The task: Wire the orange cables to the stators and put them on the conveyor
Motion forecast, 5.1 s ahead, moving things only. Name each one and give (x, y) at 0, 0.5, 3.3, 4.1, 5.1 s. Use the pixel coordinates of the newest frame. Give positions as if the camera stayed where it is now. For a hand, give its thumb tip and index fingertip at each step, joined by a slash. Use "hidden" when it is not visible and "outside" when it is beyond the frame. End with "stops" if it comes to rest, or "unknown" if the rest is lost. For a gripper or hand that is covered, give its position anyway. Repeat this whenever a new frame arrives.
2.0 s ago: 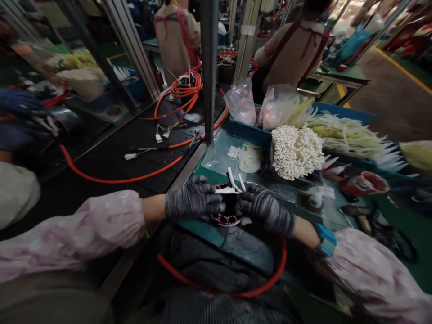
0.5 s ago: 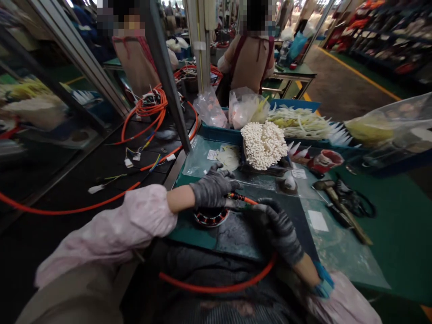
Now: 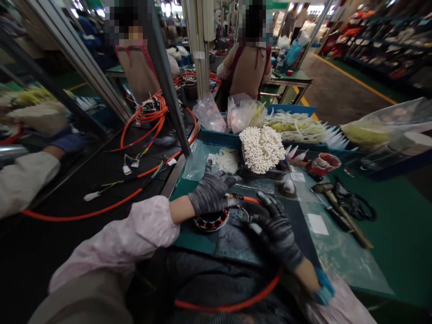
stator with orange cable and white-sleeved leads: (211, 213) (210, 208) (212, 212) (207, 206) (209, 230)
small curved green circuit board: hidden hidden (239, 195) (201, 215) hidden
left hand: (239, 204)/(239, 183) (244, 211)/(248, 210) (210, 225)/(220, 222) (208, 204)/(216, 195) (208, 248)/(213, 212)
right hand: (250, 220)/(247, 217) (251, 241)/(245, 221) (236, 203)/(231, 189) (201, 219)/(204, 216) (220, 253)/(208, 253)

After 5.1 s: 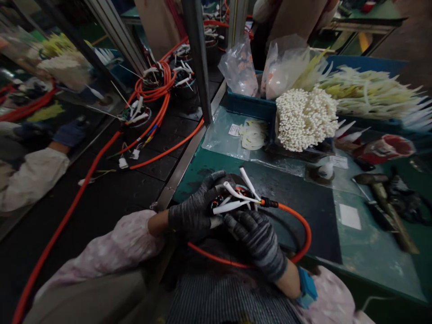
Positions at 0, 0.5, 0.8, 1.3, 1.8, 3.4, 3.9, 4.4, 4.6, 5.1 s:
stator with orange cable and white-sleeved leads: (226, 202) (222, 204) (222, 204) (234, 203) (242, 205) (242, 185) (234, 177) (233, 178) (233, 178) (237, 177)
small curved green circuit board: hidden hidden hidden hidden hidden (228, 191) (233, 189) (238, 188) (240, 187) (242, 188)
left hand: (223, 217)/(233, 185) (219, 218)/(223, 184) (219, 216)/(223, 188) (227, 220)/(237, 190) (234, 226)/(246, 197) (241, 202)/(244, 164) (229, 188)/(234, 190) unknown
right hand: (234, 224)/(222, 221) (224, 227)/(215, 223) (223, 225)/(214, 223) (244, 215)/(242, 196) (240, 220)/(249, 191) (245, 193)/(241, 186) (258, 175)/(250, 166) (313, 136)/(320, 136) (325, 138)/(326, 136) (301, 187)/(302, 185)

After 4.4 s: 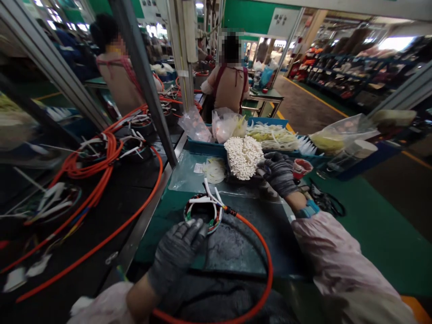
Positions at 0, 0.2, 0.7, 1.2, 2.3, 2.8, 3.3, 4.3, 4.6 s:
white zip tie: hidden hidden (229, 226) hidden (214, 234) (213, 229) (212, 226) hidden hidden
right hand: (255, 167)/(259, 166) (261, 168)/(261, 167) (250, 210)/(251, 208) unknown

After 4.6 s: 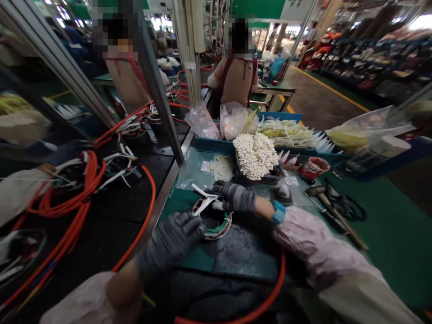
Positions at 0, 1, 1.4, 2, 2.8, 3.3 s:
small curved green circuit board: (219, 229) (224, 216) (224, 217) (224, 216) hidden hidden
white zip tie: hidden (230, 226) (230, 243) (227, 243) (217, 232) (218, 230)
left hand: (195, 227)/(204, 229) (216, 233)/(209, 222) (218, 231)/(211, 225) stops
right hand: (216, 204)/(207, 193) (249, 203)/(256, 204) (257, 254)/(256, 257) (260, 253)/(243, 256) (215, 210)/(211, 215) (219, 218)/(217, 216)

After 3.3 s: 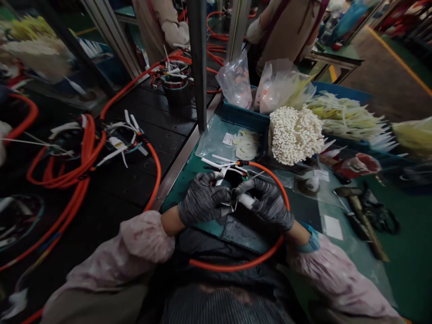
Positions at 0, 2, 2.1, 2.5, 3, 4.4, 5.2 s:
stator with orange cable and white-sleeved leads: (228, 184) (231, 192) (235, 199) (242, 208) (242, 204) (262, 194) (240, 203)
small curved green circuit board: hidden (240, 201) (244, 213) (249, 222) (249, 220) (271, 207) (248, 217)
white zip tie: hidden (257, 198) (264, 227) hidden hidden (285, 227) (272, 232)
white zip tie: (235, 204) (229, 227) (233, 245) (243, 254) (245, 253) (253, 242) (238, 248)
small white glue bottle: (313, 183) (253, 222) (250, 231) (251, 239) (265, 237) (340, 195) (323, 182)
left hand: (230, 205)/(229, 197) (225, 188)/(229, 172) (227, 201)/(236, 179) (235, 229)/(250, 198) (239, 222)/(249, 197) (266, 209)/(276, 191) (236, 219)/(259, 196)
right hand: (237, 193)/(236, 191) (249, 225)/(248, 212) (246, 232)/(242, 218) (241, 239)/(240, 231) (254, 237)/(252, 226) (332, 195)/(329, 185) (240, 238)/(232, 230)

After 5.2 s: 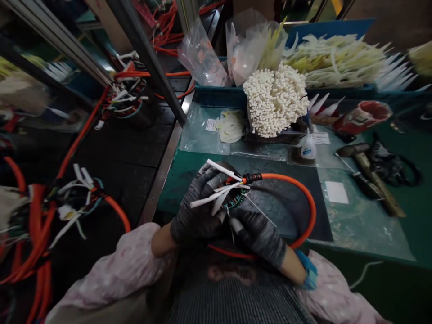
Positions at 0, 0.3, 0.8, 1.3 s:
stator with orange cable and white-sleeved leads: (226, 189) (227, 190) (230, 189) (238, 188)
white zip tie: (260, 211) (261, 214) (264, 210) (250, 204)
white zip tie: (232, 231) (232, 231) (234, 231) (219, 233)
left hand: (223, 205)/(235, 179) (224, 206)/(237, 189) (223, 202)/(242, 178) (237, 202)/(250, 168)

